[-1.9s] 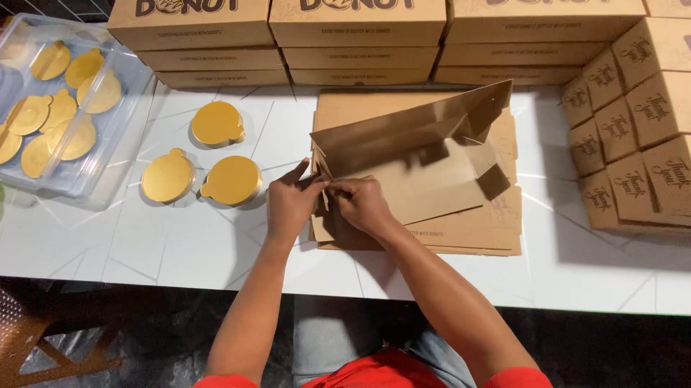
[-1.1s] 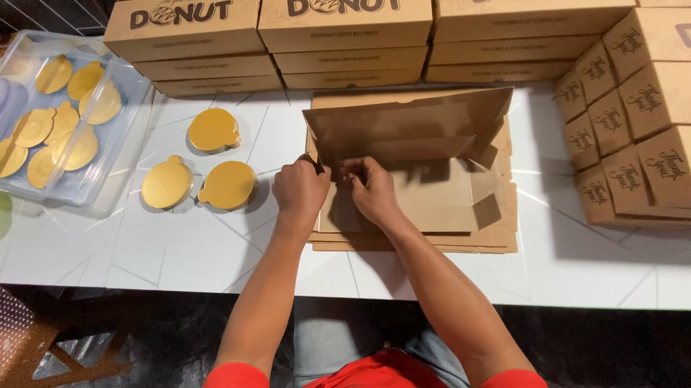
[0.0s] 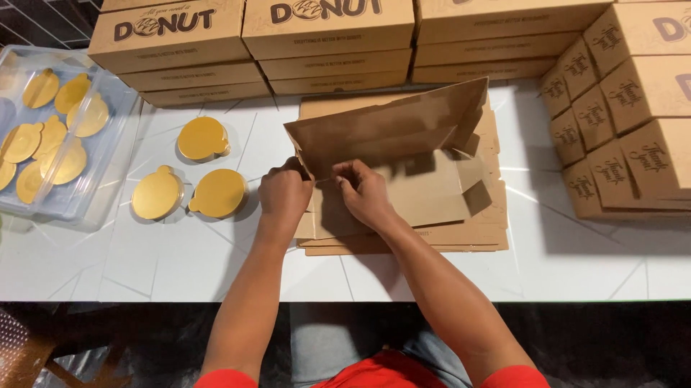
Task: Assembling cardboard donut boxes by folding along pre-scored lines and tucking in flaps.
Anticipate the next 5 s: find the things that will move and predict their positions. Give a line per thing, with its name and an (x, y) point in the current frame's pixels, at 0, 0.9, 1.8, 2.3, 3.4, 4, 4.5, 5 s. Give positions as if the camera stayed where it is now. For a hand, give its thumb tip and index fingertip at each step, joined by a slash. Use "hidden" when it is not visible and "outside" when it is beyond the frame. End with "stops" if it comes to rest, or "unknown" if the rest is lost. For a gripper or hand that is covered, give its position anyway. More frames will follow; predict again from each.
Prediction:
brown cardboard donut box: (391, 162) (373, 171) (371, 172) (372, 184) (373, 192) (374, 193) stops
left hand: (304, 174)/(296, 177) (372, 209)/(362, 184) (431, 187)/(426, 171) (440, 170)/(436, 171) (442, 165)/(436, 165) (445, 171)/(433, 177) (446, 183)/(438, 176) (428, 181)/(431, 183)
right hand: (341, 179)/(335, 170) (418, 197)/(408, 188) (457, 158)/(458, 148) (465, 168)/(457, 158) (457, 157)/(454, 165) (452, 155)/(451, 162) (457, 163)/(454, 164) (460, 167)/(456, 161)

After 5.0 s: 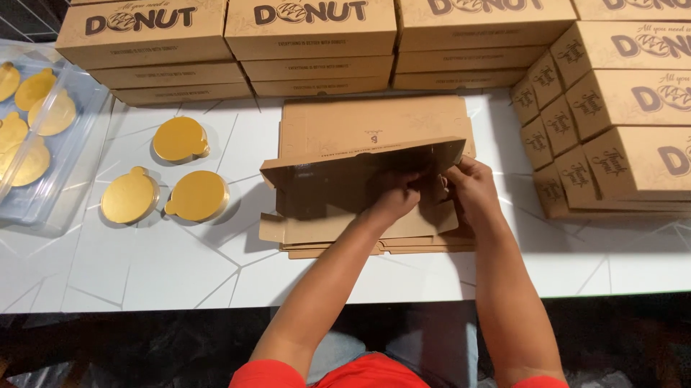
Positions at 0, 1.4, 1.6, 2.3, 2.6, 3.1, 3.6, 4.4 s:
brown cardboard donut box: (363, 194) (364, 181) (367, 178) (377, 174) (377, 172) (377, 171) (376, 169) (380, 182)
left hand: (410, 183)/(413, 185) (401, 206)/(425, 187) (330, 218)/(329, 206) (292, 185)/(285, 196) (291, 184)/(283, 189) (294, 181)/(287, 177) (290, 180)/(283, 168) (294, 179)/(298, 156)
right hand: (440, 170)/(437, 164) (436, 176)/(442, 173) (437, 177)/(445, 175) (449, 165)/(460, 167) (453, 175)/(461, 172) (449, 176)/(459, 170) (448, 174)/(457, 169) (378, 205)/(398, 170)

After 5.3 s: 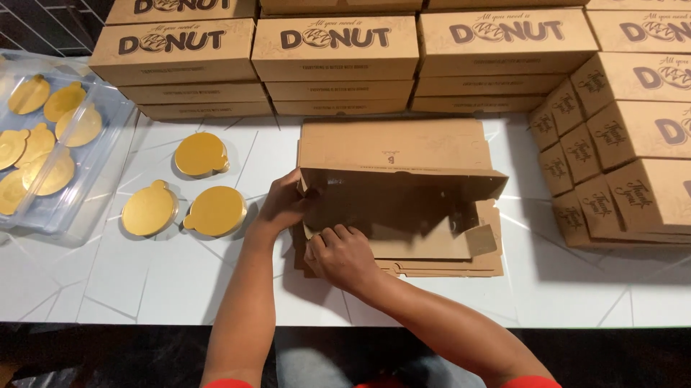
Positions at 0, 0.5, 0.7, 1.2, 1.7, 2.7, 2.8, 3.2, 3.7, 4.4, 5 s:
brown cardboard donut box: (397, 209) (394, 208) (395, 208) (399, 204) (397, 197) (396, 193) (396, 194) (399, 193) (400, 194) stops
left hand: (314, 197)/(319, 178) (311, 192)/(308, 190) (312, 192)/(309, 187) (313, 195)/(316, 189) (305, 193)/(313, 190) (307, 207)/(302, 192) (310, 208)/(303, 192) (310, 212)/(304, 192) (311, 212)/(298, 196) (315, 215)/(303, 193) (316, 209)/(304, 186)
right hand: (316, 249)/(320, 246) (319, 245)/(325, 250) (318, 249)/(325, 253) (318, 256)/(323, 230) (330, 235)/(334, 234) (338, 231)/(332, 230) (337, 231)/(333, 229) (337, 228)/(332, 230) (337, 228)/(331, 226) stops

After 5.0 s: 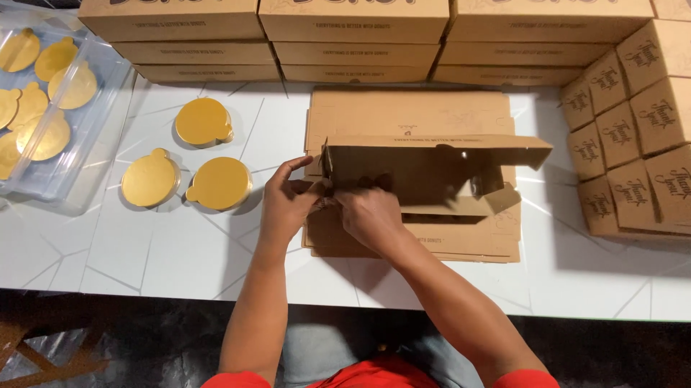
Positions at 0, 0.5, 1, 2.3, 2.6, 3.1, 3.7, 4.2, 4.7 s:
brown cardboard donut box: (421, 177) (415, 173) (417, 171) (404, 183) (404, 186) (401, 182) (394, 190) (404, 179) (406, 175)
left hand: (327, 186)/(315, 160) (322, 177)/(316, 183) (318, 180)/(317, 189) (315, 210)/(316, 197) (316, 206)/(323, 191) (322, 214)/(312, 200) (384, 231)/(372, 224) (422, 229)/(421, 211) (462, 232)/(429, 215)
right hand: (353, 203)/(340, 201) (354, 210)/(352, 201) (358, 203)/(360, 201) (384, 196)/(387, 199) (444, 199)/(452, 203) (387, 210)/(393, 209) (443, 209)/(440, 200) (478, 217)/(460, 205) (484, 202)/(519, 176)

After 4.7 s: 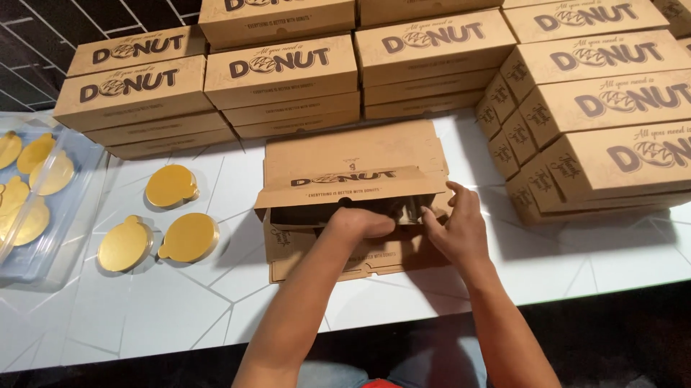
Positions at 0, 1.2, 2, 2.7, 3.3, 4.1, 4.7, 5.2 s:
left hand: (407, 242)/(383, 233) (401, 218)/(399, 210) (359, 242)/(361, 232) (356, 250)/(359, 240) (359, 254)/(363, 245) (393, 220)/(394, 209) (302, 227)/(277, 199) (294, 225)/(285, 219)
right hand: (426, 212)/(450, 185) (423, 216)/(431, 207) (433, 190)/(430, 200) (430, 188)/(433, 199) (430, 190)/(432, 199) (412, 234)/(424, 201) (425, 216)/(423, 203) (431, 221)/(426, 196)

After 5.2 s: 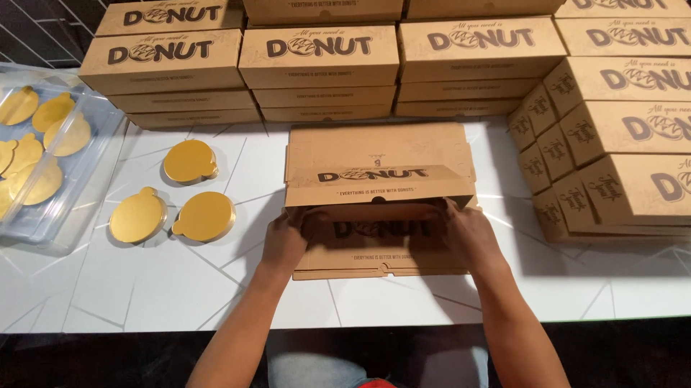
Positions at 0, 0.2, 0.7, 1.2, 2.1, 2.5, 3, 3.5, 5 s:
left hand: (311, 217)/(302, 210) (315, 218)/(308, 209) (315, 218)/(310, 208) (315, 220)/(308, 207) (320, 223)/(307, 213) (321, 233)/(308, 220) (324, 229)/(298, 226) (313, 208)/(298, 190) (300, 187)/(306, 165)
right hand: (448, 228)/(447, 202) (428, 223)/(443, 199) (453, 233)/(447, 202) (458, 201)/(474, 201) (485, 174)/(483, 177) (488, 172)/(497, 175) (451, 194)/(459, 185) (458, 191)/(463, 197) (448, 179)/(437, 157)

